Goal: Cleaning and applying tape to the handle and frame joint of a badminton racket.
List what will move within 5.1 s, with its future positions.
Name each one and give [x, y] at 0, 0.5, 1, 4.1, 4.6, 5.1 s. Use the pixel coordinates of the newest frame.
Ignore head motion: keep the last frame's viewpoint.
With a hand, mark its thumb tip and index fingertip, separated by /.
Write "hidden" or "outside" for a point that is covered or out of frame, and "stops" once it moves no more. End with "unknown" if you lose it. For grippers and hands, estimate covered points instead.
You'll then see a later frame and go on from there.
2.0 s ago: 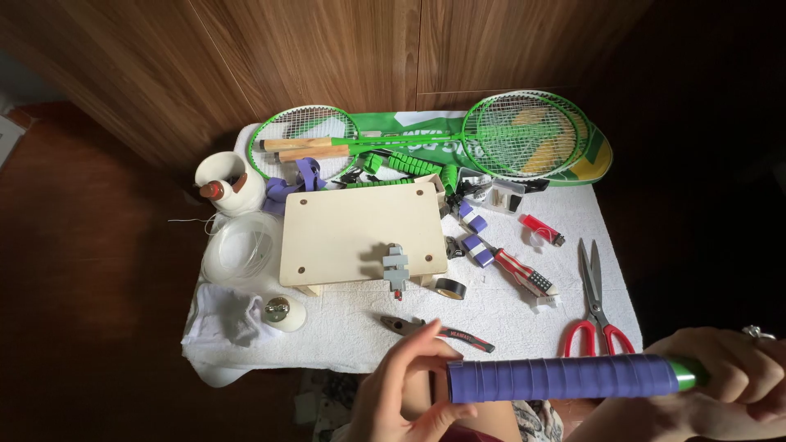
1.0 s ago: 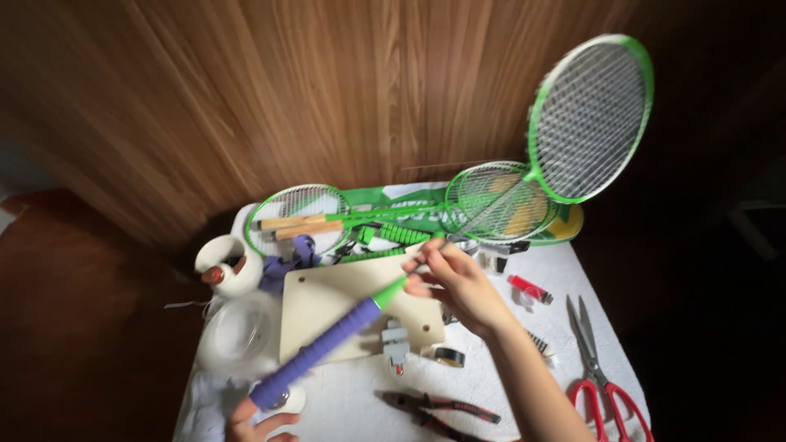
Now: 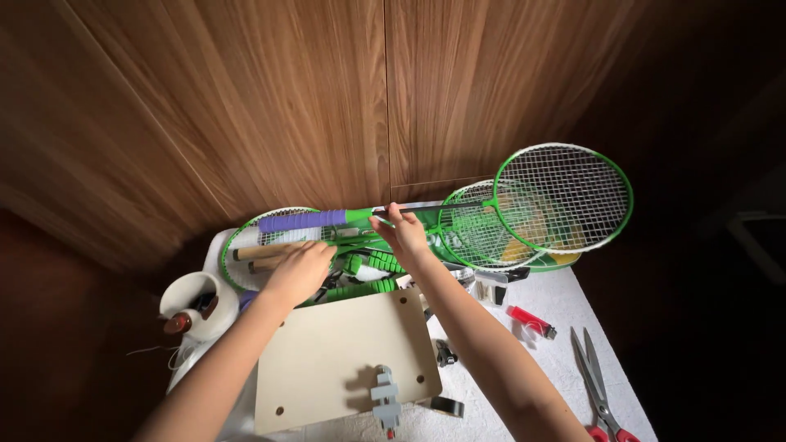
green badminton racket with purple grip: [448, 206] [472, 204] [478, 201] [408, 241] stops
green badminton racket with bare wooden handle: [365, 241] [381, 237] [384, 240] hidden [499, 376] [382, 264]
right hand: [393, 205]/[387, 211] [426, 197]/[416, 202] [430, 195]/[419, 198] [366, 416]/[348, 406] [474, 419]/[468, 372] outside

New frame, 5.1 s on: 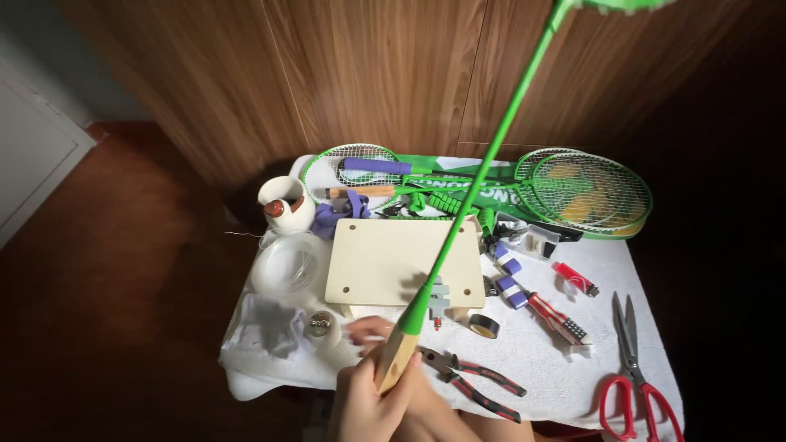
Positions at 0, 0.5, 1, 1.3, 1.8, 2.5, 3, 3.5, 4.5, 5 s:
green badminton racket with bare wooden handle: [491, 153] [429, 153] [209, 194] [190, 152] [442, 128] [548, 119] [525, 231] [470, 129] [498, 155] [512, 176]
white cloth: [270, 327] [254, 330] [259, 327] [385, 296] [470, 342] [486, 275] [555, 196] [446, 319] [499, 269] [531, 239]
left hand: [417, 363]/[409, 357] [373, 388]/[362, 361] [282, 378]/[270, 364] [318, 347]/[303, 298] [473, 318]/[444, 268] [451, 338]/[459, 327] [446, 414]/[448, 399] [379, 401]/[398, 378] [434, 359]/[442, 342] unknown
right hand: [366, 341]/[356, 326] [284, 335]/[279, 303] [278, 312]/[272, 273] [419, 301]/[421, 265] [502, 347]/[487, 327] [458, 320]/[459, 275] [559, 219]/[558, 184] [438, 369]/[427, 331] [582, 294]/[512, 247] [572, 243]/[522, 245]

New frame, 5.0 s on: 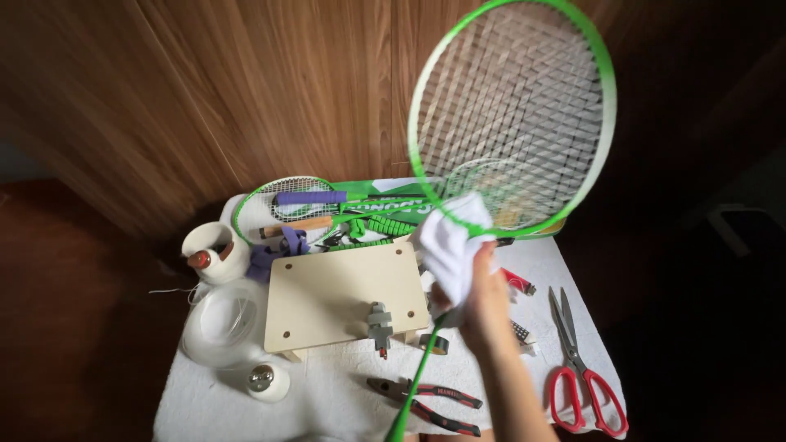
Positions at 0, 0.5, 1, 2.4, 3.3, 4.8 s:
green badminton racket with bare wooden handle: [440, 182] [456, 203] [354, 176] outside [215, 152] [258, 159]
white cloth: [452, 246] [405, 297] [417, 329] [170, 416] [392, 336] [400, 337]
small white bottle with metal cap: [268, 382] [268, 382] [268, 382] [266, 374] [414, 280] [417, 263]
right hand: [493, 243]/[452, 251] [447, 298]/[416, 293] [470, 318]/[420, 313] [264, 403]/[284, 357] [435, 298]/[407, 260] [444, 274]/[414, 250]

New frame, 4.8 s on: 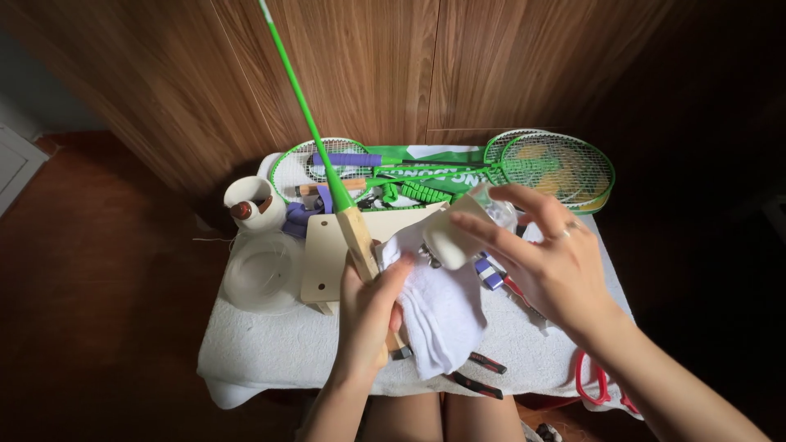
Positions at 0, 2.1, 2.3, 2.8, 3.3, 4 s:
green badminton racket with bare wooden handle: [307, 117] [54, 218] [247, 153] [458, 141] [546, 144] [536, 104]
white cloth: [437, 304] [280, 379] [377, 363] [520, 303] [501, 224] [488, 232]
small white bottle with metal cap: [464, 231] hidden [277, 333] stops
left hand: [405, 260]/[398, 257] [245, 415]/[232, 389] [347, 339]/[336, 324] [438, 335]/[437, 327] [450, 368]/[459, 362] [456, 334]/[451, 303]
right hand: [486, 245]/[461, 218] [327, 368]/[314, 334] [443, 330]/[401, 327] [546, 313]/[532, 299] [495, 280]/[498, 241] [500, 279]/[494, 247]

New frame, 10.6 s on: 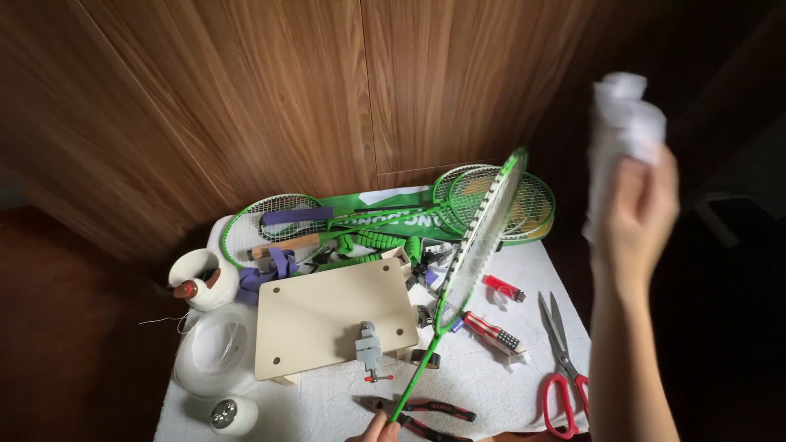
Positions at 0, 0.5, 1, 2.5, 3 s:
green badminton racket with bare wooden handle: hidden hidden [401, 323] hidden [368, 350]
white cloth: [624, 141] [443, 263] [646, 265] [501, 210] [451, 296]
right hand: [623, 166]/[620, 148] [432, 315]/[415, 309] [640, 280]/[613, 252] [535, 213]/[524, 192] [484, 283]/[469, 263]

